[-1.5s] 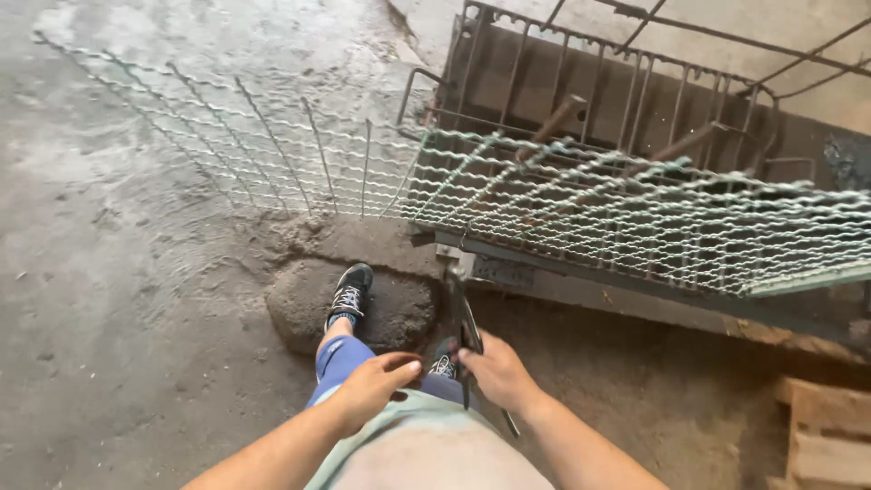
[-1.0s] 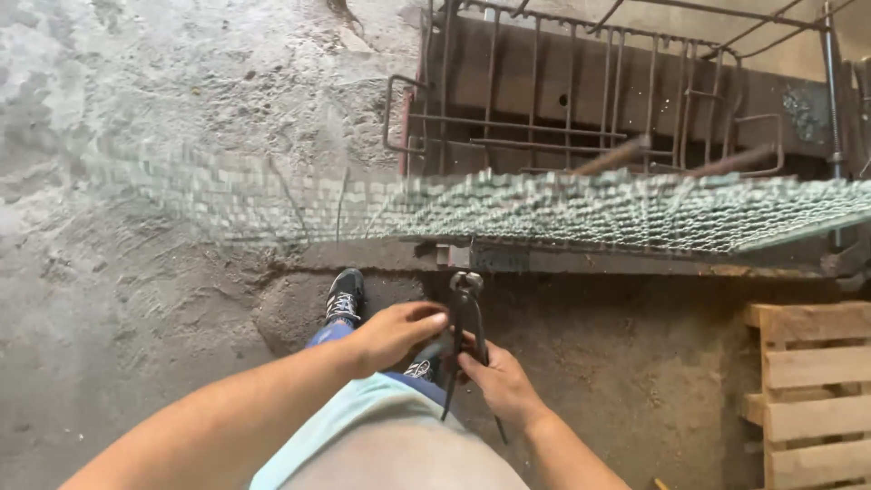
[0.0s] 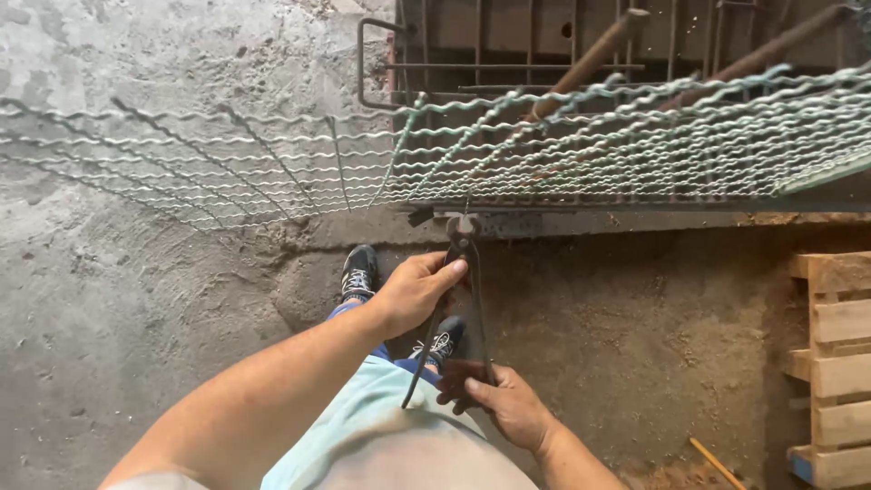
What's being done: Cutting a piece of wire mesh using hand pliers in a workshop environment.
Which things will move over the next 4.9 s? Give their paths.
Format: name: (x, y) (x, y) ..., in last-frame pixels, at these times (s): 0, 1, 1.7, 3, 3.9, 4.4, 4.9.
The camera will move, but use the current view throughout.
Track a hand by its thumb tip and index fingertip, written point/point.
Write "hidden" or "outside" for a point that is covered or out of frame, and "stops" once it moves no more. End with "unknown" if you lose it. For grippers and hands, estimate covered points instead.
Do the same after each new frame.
long-handled black end-cutting pliers: (459, 297) (459, 284) (460, 289) (478, 275) (476, 283) (474, 283) (472, 276)
left hand: (465, 265)/(461, 284) (467, 246)/(470, 267) (468, 242)/(483, 255) (462, 255)/(448, 232) (551, 105)/(511, 118) (587, 102)/(525, 119) (582, 103)/(534, 109)
right hand: (465, 384)/(445, 370) (451, 376)/(433, 354) (451, 369)/(427, 351) (472, 373)/(467, 351) (473, 365)/(467, 350) (472, 349)/(467, 341) (473, 330)/(471, 325)

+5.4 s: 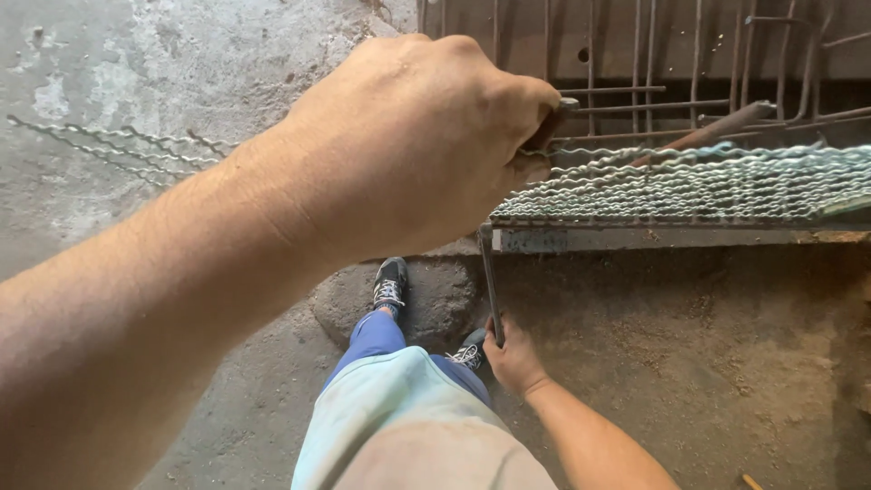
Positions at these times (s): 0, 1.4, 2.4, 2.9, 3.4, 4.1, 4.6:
long-handled black end-cutting pliers: (491, 286) (487, 288) (538, 390) (502, 317) (498, 293) stops
left hand: (536, 147)/(504, 158) (519, 148)/(506, 164) (510, 299)/(564, 247) (502, 323)/(496, 314) (508, 305)/(489, 308) (497, 305)/(482, 301) (500, 308)/(484, 305)
right hand: (489, 334)/(487, 329) (479, 329)/(488, 326) (528, 412)/(521, 392) (524, 397)/(505, 366) (518, 371)/(499, 350) (517, 374)/(496, 356) (501, 370)/(494, 363)

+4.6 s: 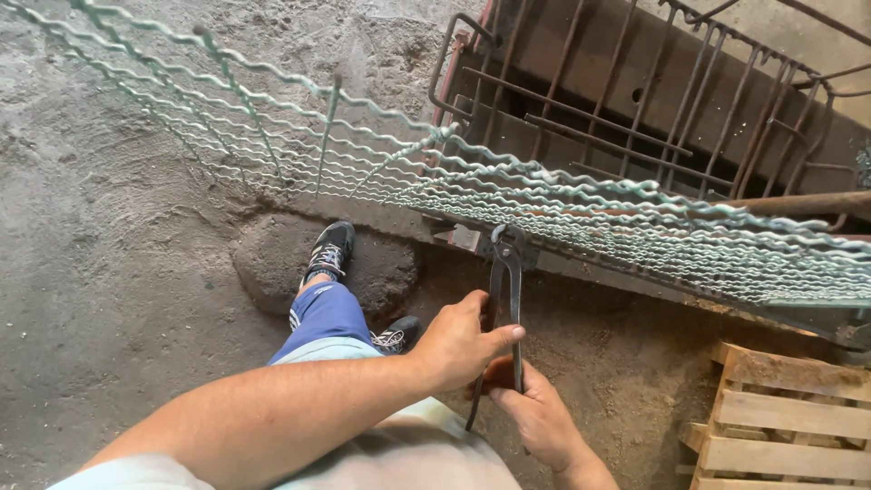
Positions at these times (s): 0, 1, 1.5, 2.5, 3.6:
long-handled black end-cutting pliers: (504, 310) (518, 318) (518, 313) (511, 321) (497, 358)
left hand: (520, 331)/(494, 320) (533, 316)/(525, 312) (542, 282)/(540, 314) (537, 308)/(520, 321) (505, 372)/(521, 359)
right hand: (490, 389)/(484, 380) (498, 370)/(497, 365) (497, 376)/(530, 341) (487, 401)/(482, 400) unknown

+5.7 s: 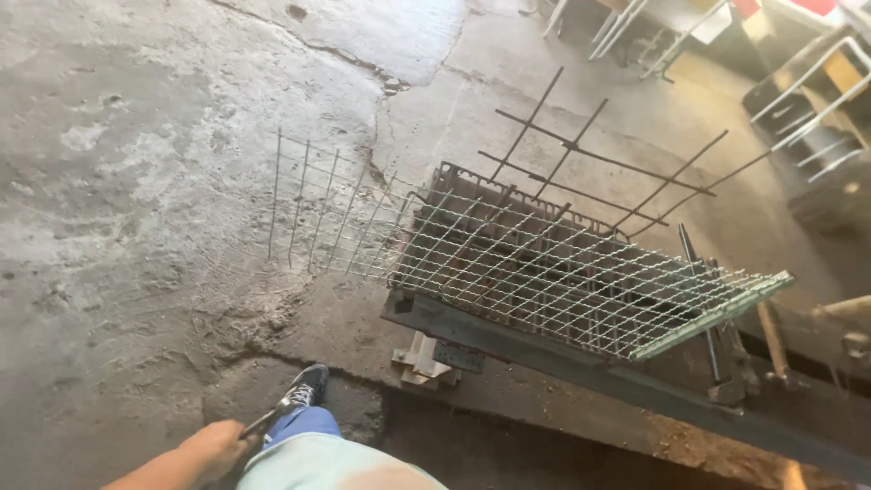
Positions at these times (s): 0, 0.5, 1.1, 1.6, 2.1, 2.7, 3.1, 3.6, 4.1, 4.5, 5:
long-handled black end-cutting pliers: (256, 427) (246, 443) (383, 353) (340, 281) (328, 167) (429, 149) (404, 167) (375, 222) (484, 462) outside (737, 440)
left hand: (256, 440)/(243, 452) (243, 458)/(227, 464) (388, 365)/(399, 354) (337, 263)/(361, 268) (332, 177)/(384, 172) (341, 119)/(379, 101) (334, 117)/(367, 116) unknown

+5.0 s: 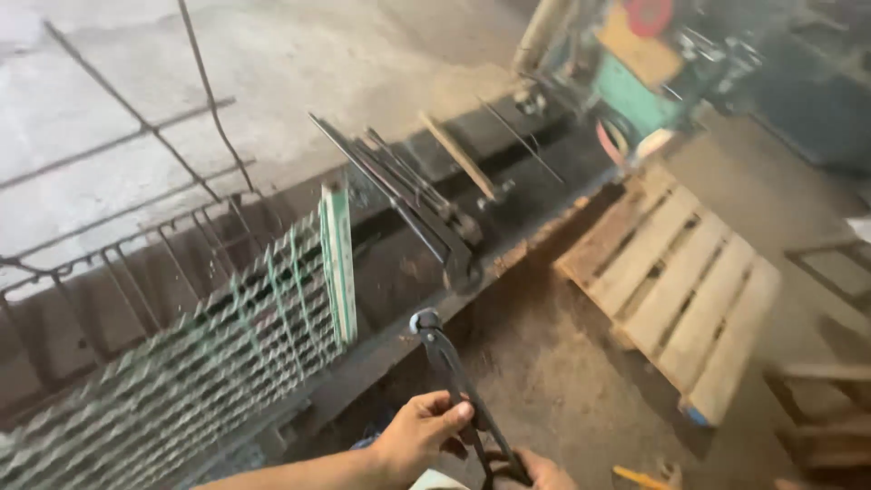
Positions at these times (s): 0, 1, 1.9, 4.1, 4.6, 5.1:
long-handled black end-cutting pliers: (463, 392) (396, 254) (392, 259) (392, 259) hidden hidden
rusty bolt cutters: (431, 195) (431, 195) (458, 198) hidden outside outside
left hand: (469, 403)/(470, 417) (429, 247)/(425, 243) (445, 327)/(437, 309) outside unknown
right hand: (493, 479)/(482, 449) (552, 283)/(543, 286) (497, 250)/(491, 228) unknown

